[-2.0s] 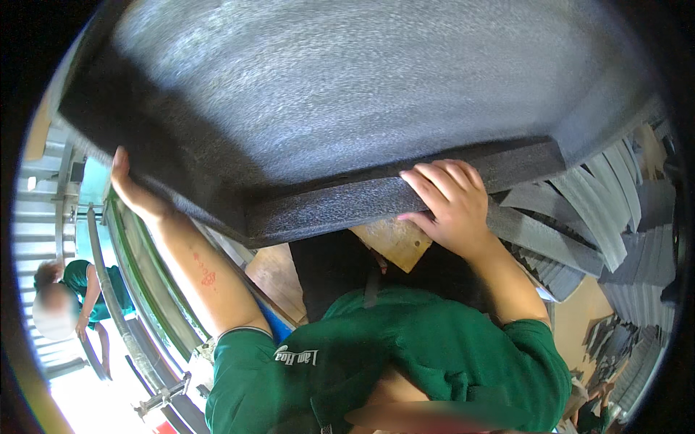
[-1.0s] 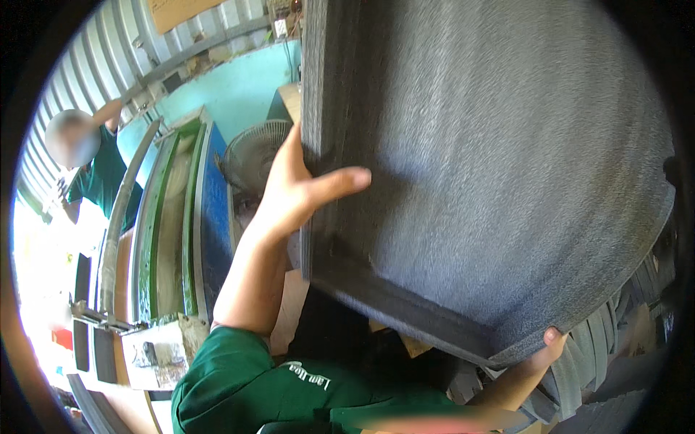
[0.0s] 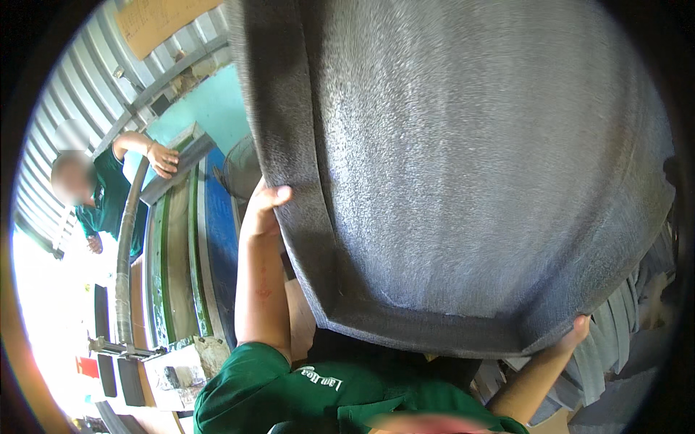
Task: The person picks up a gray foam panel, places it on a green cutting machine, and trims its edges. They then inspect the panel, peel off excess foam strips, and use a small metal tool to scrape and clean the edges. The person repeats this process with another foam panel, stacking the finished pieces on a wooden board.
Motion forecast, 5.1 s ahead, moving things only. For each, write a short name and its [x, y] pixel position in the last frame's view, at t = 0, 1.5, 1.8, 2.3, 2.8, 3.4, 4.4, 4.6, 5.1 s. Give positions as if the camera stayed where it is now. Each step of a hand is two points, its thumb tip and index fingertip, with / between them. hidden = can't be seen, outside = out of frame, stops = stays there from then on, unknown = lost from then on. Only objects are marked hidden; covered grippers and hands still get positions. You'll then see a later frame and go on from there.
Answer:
gray foam tray: [462, 174] hidden [437, 166] [464, 160] [411, 178] [418, 178] [426, 171] [429, 148] [449, 180]
small flat metal blade: hidden [191, 386] [191, 386] [191, 386] [191, 386] [175, 383] [157, 346] [170, 291] [183, 288]
left hand: [286, 191]/[296, 157] [392, 379]/[396, 358] [417, 332]/[415, 299] [436, 292]/[435, 242] [424, 265]/[431, 235] [425, 268]/[434, 237] [438, 264]/[439, 233] [448, 261]/[448, 231] [440, 261]/[435, 235]

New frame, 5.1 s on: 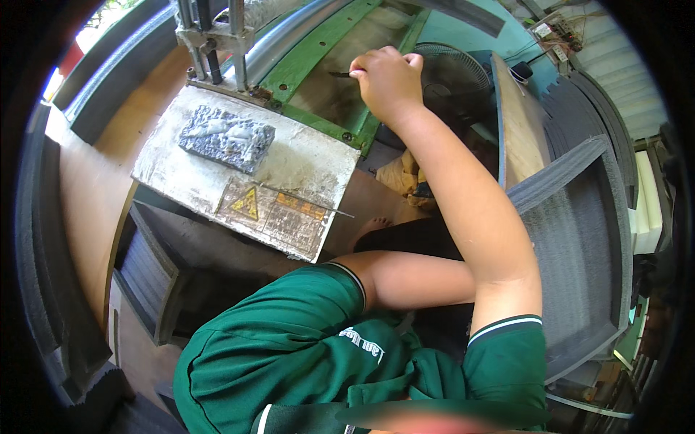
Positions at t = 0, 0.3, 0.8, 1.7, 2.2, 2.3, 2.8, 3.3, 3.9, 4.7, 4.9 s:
small flat metal blade: [342, 75] [345, 85] [365, 46] [363, 94] [359, 87] [358, 89] [362, 66] [367, 70] [403, 20] [369, 58] [396, 26]
left hand: [515, 288]/[528, 274] [516, 280]/[527, 265] [525, 264]/[539, 261] [514, 291]/[525, 273] [511, 281]/[527, 267] [509, 281]/[528, 266] [509, 272]/[530, 261] [516, 283]/[527, 270] [509, 265]/[529, 253] [511, 286]/[529, 269] [511, 273]/[527, 260]
right hand: [357, 73]/[356, 75] [356, 78]/[355, 83] [398, 59]/[391, 56] [384, 88]/[384, 92] [381, 87]/[380, 87] [382, 88]/[378, 86] [401, 73]/[386, 64] [397, 74]/[394, 74] [424, 47]/[419, 49] [405, 69]/[397, 71] [423, 50]/[417, 51]

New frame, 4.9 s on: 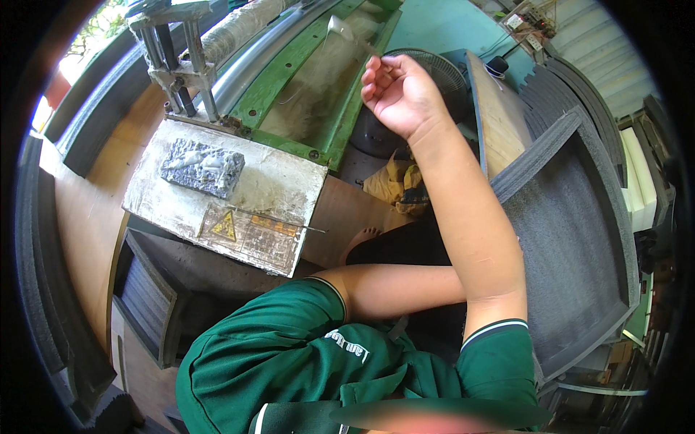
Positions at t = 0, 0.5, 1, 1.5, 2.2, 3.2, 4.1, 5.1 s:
gray foam tray: [563, 250] [568, 249] [574, 241] [569, 248] [539, 251] [520, 259] [512, 257] [516, 276]
small flat metal blade: [355, 39] [385, 2] [336, 50] [353, 58] [571, 259] [516, 296] [507, 295] [511, 316]
left hand: [503, 270]/[518, 254] [515, 286]/[530, 270] [516, 292]/[527, 275] [517, 300]/[534, 276] [499, 305]/[522, 281] [477, 292]/[521, 262] [472, 292]/[519, 264] [464, 283]/[520, 261]
right hand: [385, 59]/[378, 60] [409, 22]/[402, 23] [367, 63]/[364, 52] [392, 67]/[390, 70] [581, 275]/[580, 267] [527, 309]/[529, 304] [518, 309]/[523, 304] [521, 327]/[524, 323]

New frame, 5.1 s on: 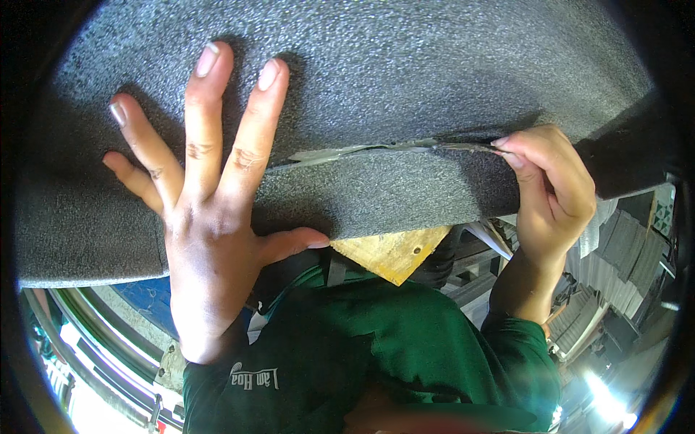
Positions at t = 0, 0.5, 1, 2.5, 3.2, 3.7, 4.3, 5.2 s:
gray foam tray: [353, 65] [365, 56] [391, 59] [418, 58] [411, 48] [322, 62] [327, 67] [346, 67]
small flat metal blade: [456, 146] [494, 140] [489, 142] [520, 139] [531, 162] [438, 157] [359, 133] [406, 137]
left hand: [284, 239]/[277, 74] [283, 241]/[264, 73] [286, 239]/[255, 78] [298, 230]/[254, 89] [313, 243]/[242, 85] [335, 205]/[254, 40] [320, 179]/[293, 35] [358, 207]/[269, 37]
right hand: [508, 146]/[506, 139] [552, 144]/[554, 136] [531, 146]/[527, 138] [544, 149]/[544, 138] [569, 152]/[564, 145] [508, 161]/[503, 140] [426, 112]/[412, 105] [473, 131]/[462, 120]

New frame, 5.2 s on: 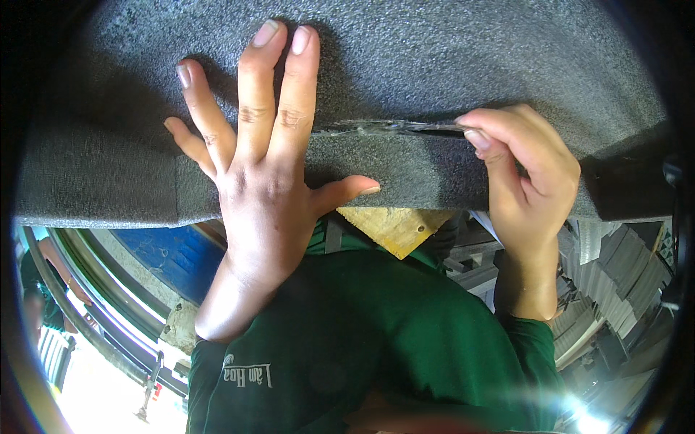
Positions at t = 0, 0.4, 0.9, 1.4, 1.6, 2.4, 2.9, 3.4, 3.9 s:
gray foam tray: [369, 60] [368, 57] [369, 49] [389, 51] [396, 51] [439, 62] [448, 65] [457, 60] [470, 65]
small flat metal blade: [418, 127] [452, 127] [453, 137] [472, 138] [464, 141] [496, 150] [534, 150] [555, 161] [554, 164]
left hand: [369, 185]/[300, 30] [366, 188]/[295, 38] [369, 197]/[284, 44] [360, 200]/[289, 38] [351, 197]/[283, 39] [358, 194]/[283, 42] [359, 201]/[271, 47] [352, 200]/[269, 51] [361, 200]/[259, 57]
right hand: [480, 129]/[471, 118] [507, 133]/[501, 122] [509, 137]/[503, 127] [530, 144]/[523, 134] [519, 147]/[509, 140] [542, 157]/[537, 147] [574, 156]/[569, 147] [592, 168]/[590, 159] [585, 170]/[582, 162]

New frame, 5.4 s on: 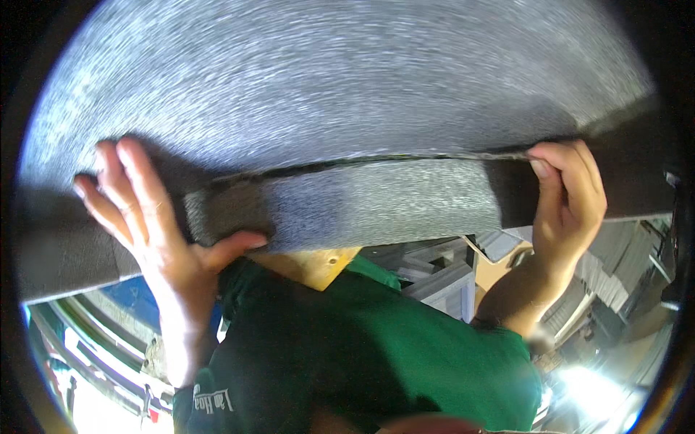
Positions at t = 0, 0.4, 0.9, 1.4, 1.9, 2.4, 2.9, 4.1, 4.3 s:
gray foam tray: [342, 71] [171, 135] [170, 133] [164, 143] [173, 126] [158, 150] [102, 123] hidden hidden
small flat metal blade: [494, 156] [525, 174] [178, 197] [284, 173] [271, 188] [196, 186] hidden [105, 341] [87, 365]
left hand: [270, 235]/[125, 132] [235, 231]/[118, 150] [240, 237]/[117, 145] [247, 236]/[108, 147] [246, 237]/[120, 147] [236, 231]/[115, 150] [261, 229]/[108, 161] [257, 151]/[156, 37] [257, 124]/[175, 22]
right hand: [538, 161]/[540, 157] [553, 203]/[544, 165] [208, 178]/[188, 179] [355, 142]/[339, 132] [318, 153]/[312, 141] [234, 166]/[208, 166] unknown

